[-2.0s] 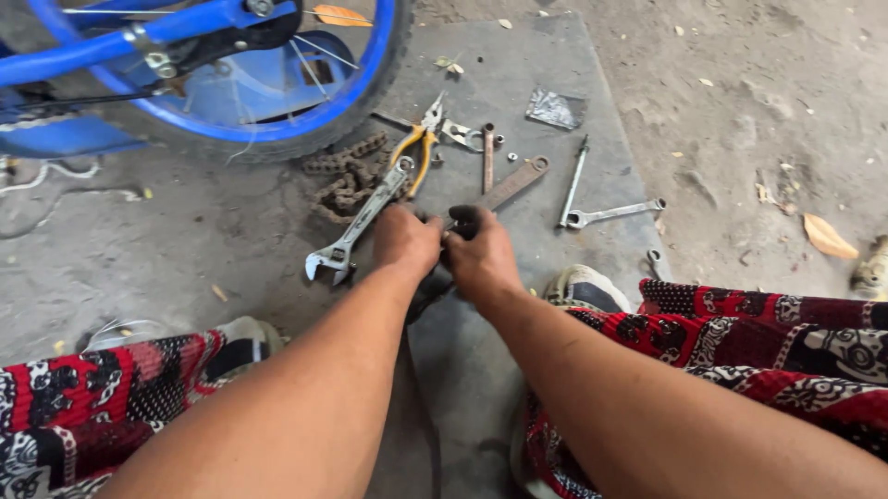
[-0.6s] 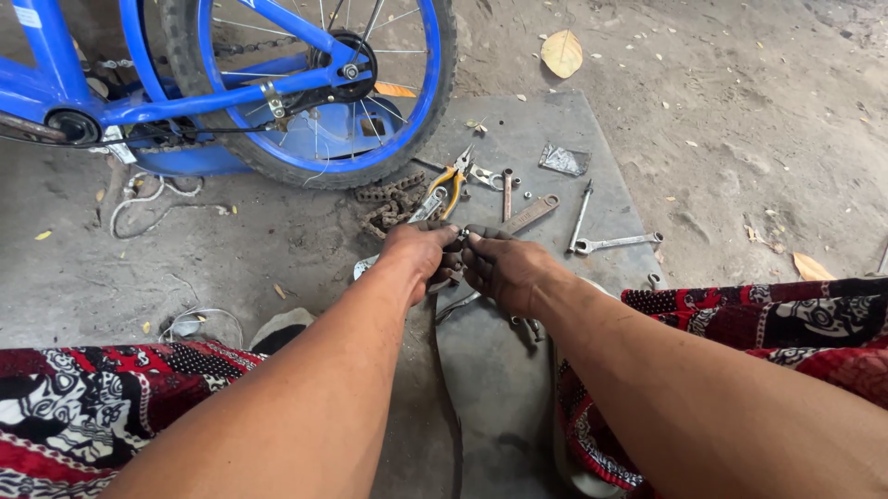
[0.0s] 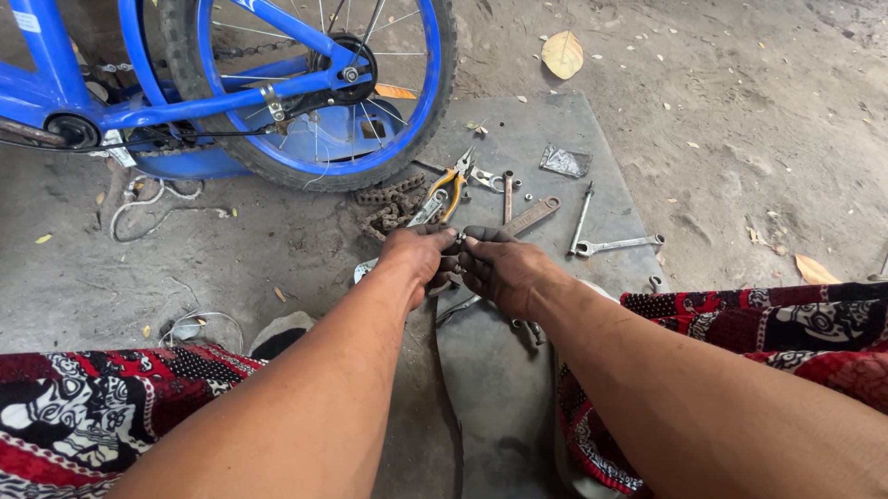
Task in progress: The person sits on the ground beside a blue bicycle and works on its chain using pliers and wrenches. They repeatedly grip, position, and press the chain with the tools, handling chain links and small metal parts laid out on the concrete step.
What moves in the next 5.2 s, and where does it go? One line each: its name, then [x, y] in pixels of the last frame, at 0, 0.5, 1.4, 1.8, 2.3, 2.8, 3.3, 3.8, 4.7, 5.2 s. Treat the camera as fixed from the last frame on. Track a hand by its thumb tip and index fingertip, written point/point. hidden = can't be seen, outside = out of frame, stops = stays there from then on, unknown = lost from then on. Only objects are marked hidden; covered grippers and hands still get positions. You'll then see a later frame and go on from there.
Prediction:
locking pliers: [519, 328] [519, 328] [519, 328] [519, 328] [519, 328] [519, 328] [519, 328] [489, 272] [473, 270] [468, 270]
left hand: [454, 233]/[457, 237] [455, 232]/[457, 235] [457, 232]/[458, 236] [457, 232]/[458, 236] [456, 231]/[457, 234] [455, 231]/[454, 233] [467, 276]/[454, 275] [468, 295]/[460, 290] [477, 246]/[500, 277] [486, 263]/[487, 275]
right hand: [474, 239]/[469, 231] [474, 238]/[466, 233] [473, 230]/[469, 241] [473, 232]/[468, 243] [471, 237]/[465, 235] [470, 240]/[463, 234] [492, 255]/[497, 260] [507, 266]/[507, 279] [499, 235]/[485, 249] [493, 224]/[484, 234]

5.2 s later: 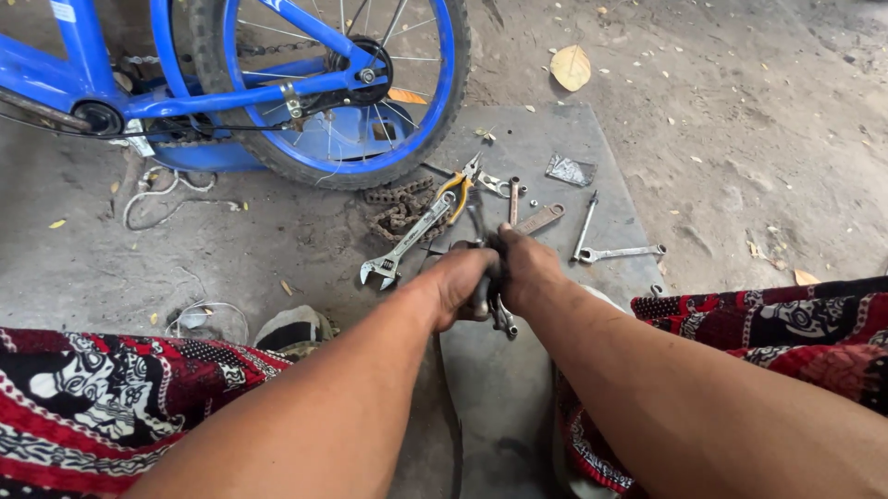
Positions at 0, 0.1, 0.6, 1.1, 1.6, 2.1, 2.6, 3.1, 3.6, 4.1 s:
locking pliers: [481, 266] [480, 271] [468, 267] [467, 269] [467, 266] [470, 265] [469, 264] [462, 254] [449, 247] [446, 254]
small bolt with nut: hidden hidden [480, 222] [485, 216] [486, 217] [490, 215] [488, 215] [479, 211] [465, 203] [461, 211]
left hand: [498, 261]/[498, 274] [487, 261]/[492, 277] [492, 289]/[445, 247] [477, 288]/[450, 244] [476, 282]/[456, 235] [476, 281]/[459, 239] [476, 285]/[458, 249] [468, 282]/[452, 251] [471, 258]/[458, 252] [471, 265]/[445, 287]
right hand: [505, 225]/[495, 234] [501, 219]/[494, 225] [486, 221]/[487, 215] [489, 220]/[491, 215] [491, 218]/[492, 215] [495, 214]/[494, 211] [495, 215]/[494, 211] [486, 213]/[485, 209] [471, 202]/[471, 199] [471, 213]/[469, 212]

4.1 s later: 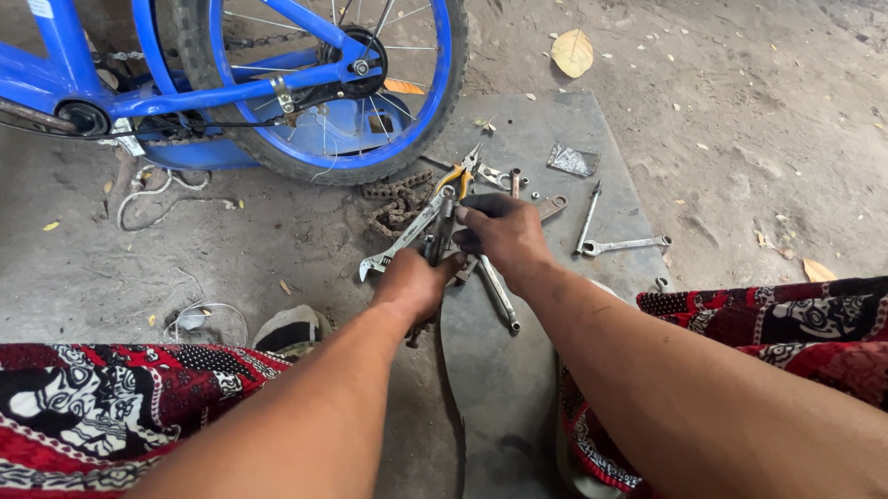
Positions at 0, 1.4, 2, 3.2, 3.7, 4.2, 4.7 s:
locking pliers: [437, 254] [413, 272] [411, 263] [428, 247] [404, 245] [412, 280] [393, 271]
silver ring wrench: [497, 291] [457, 269] [437, 255] [476, 225] [483, 232] [497, 250] [532, 218]
small bolt with nut: [454, 208] [432, 215] [429, 205] hidden hidden [463, 253] [447, 226]
left hand: [465, 263]/[439, 285] [402, 226]/[423, 258] [403, 207]/[400, 231] [434, 187]/[440, 224] [421, 198]/[412, 248] [436, 254]/[420, 292] [415, 219]/[413, 257]
right hand: [463, 209]/[462, 208] [457, 239]/[446, 251] [444, 232]/[431, 249] [474, 205]/[466, 226] [473, 219]/[473, 244] [493, 248]/[502, 254] [493, 190]/[497, 203]

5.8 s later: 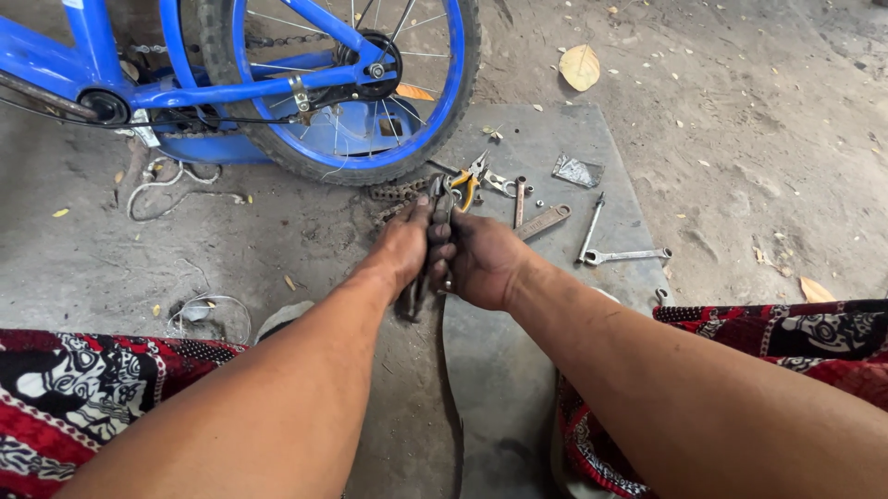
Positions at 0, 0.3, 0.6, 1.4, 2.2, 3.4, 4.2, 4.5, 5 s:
locking pliers: [426, 247] [425, 238] [419, 256] [425, 261] [468, 284] stops
silver ring wrench: [447, 243] [446, 222] [468, 226] [490, 267] [501, 253] [517, 237] [505, 253] [511, 283] [527, 332]
small bolt with nut: [443, 184] [438, 169] [437, 190] hidden [453, 228] [465, 235] [448, 239] [457, 247] [470, 259]
left hand: [423, 196]/[449, 213] [417, 185]/[442, 208] [412, 196]/[420, 232] [422, 212]/[441, 248] [456, 228]/[454, 239] [454, 228]/[467, 235] [445, 230]/[458, 242] [458, 240]/[467, 260] [471, 254]/[475, 258]
right hand: [451, 207]/[444, 225] [449, 194]/[439, 213] [458, 211]/[453, 230] [475, 224]/[470, 255] [496, 246]/[490, 279] [487, 240]/[479, 268] [495, 264]/[491, 286] [509, 285]/[514, 284] [477, 260]/[476, 262]

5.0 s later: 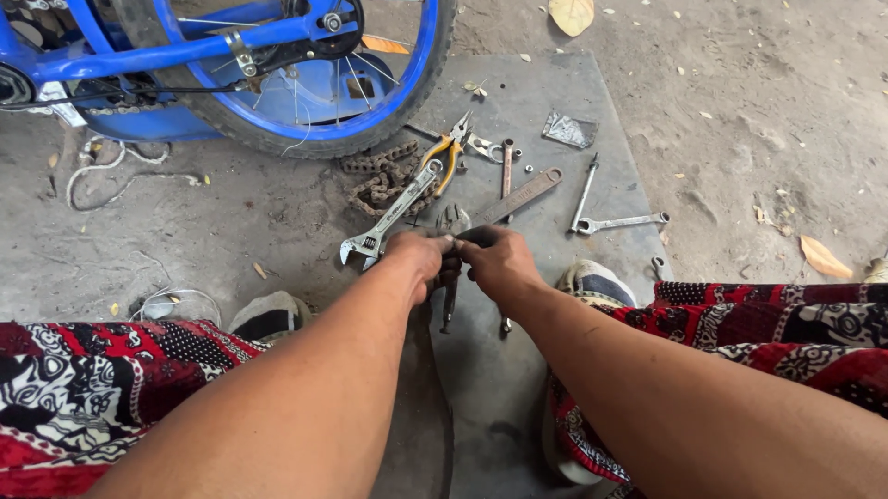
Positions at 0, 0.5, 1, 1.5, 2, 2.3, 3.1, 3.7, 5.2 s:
locking pliers: [450, 266] [446, 261] [460, 250] [438, 214] [421, 208] [428, 212] [442, 246] [439, 255] [417, 254]
small bolt with nut: [452, 241] hidden hidden hidden [367, 193] [369, 193] [380, 196] [389, 197] [394, 202]
left hand: [453, 235]/[458, 240] [422, 236]/[411, 253] [427, 235]/[416, 249] [410, 200]/[396, 214] [375, 194]/[359, 203] [381, 190]/[362, 199] [407, 177]/[409, 189] [382, 194]/[389, 192] [388, 196]/[386, 199]
right hand: [459, 244]/[458, 245] [439, 285]/[449, 302] [452, 258]/[446, 270] [464, 221]/[465, 238] [469, 223]/[471, 245] [482, 213]/[461, 260] [437, 238]/[415, 264] [437, 258]/[418, 277] [411, 290]/[409, 285]

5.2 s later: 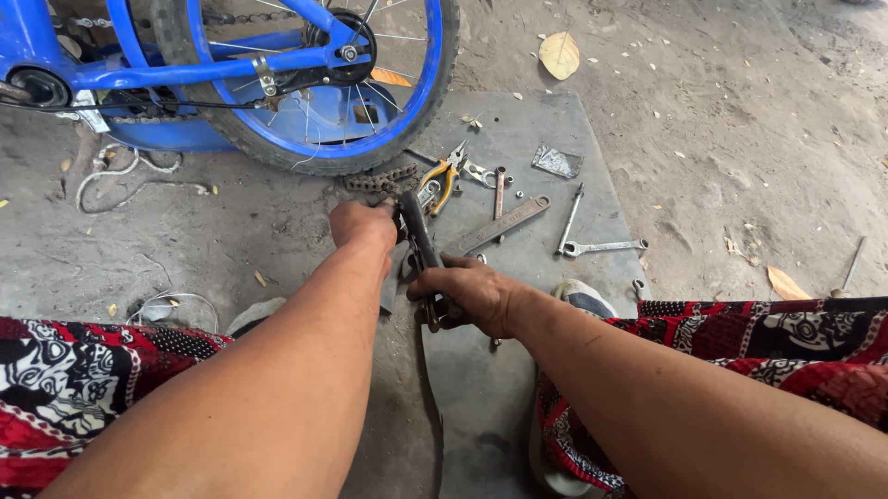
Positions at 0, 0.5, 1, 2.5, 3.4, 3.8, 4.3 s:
locking pliers: [422, 249] [422, 251] [422, 250] [432, 247] [426, 222] [449, 239] [435, 273]
silver ring wrench: [494, 342] [494, 342] [494, 342] [494, 342] [494, 342] [494, 342] [493, 297]
left hand: [392, 202]/[390, 205] [394, 202]/[392, 207] [397, 201]/[396, 203] [426, 187]/[413, 223] [444, 219]/[438, 232] [455, 202]/[462, 233] [447, 230]/[438, 244]
right hand: [413, 285]/[410, 282] [413, 288]/[410, 282] [411, 294]/[414, 288] [422, 278]/[426, 280] [414, 276]/[423, 292] [420, 267]/[418, 281] [490, 290]/[511, 292]

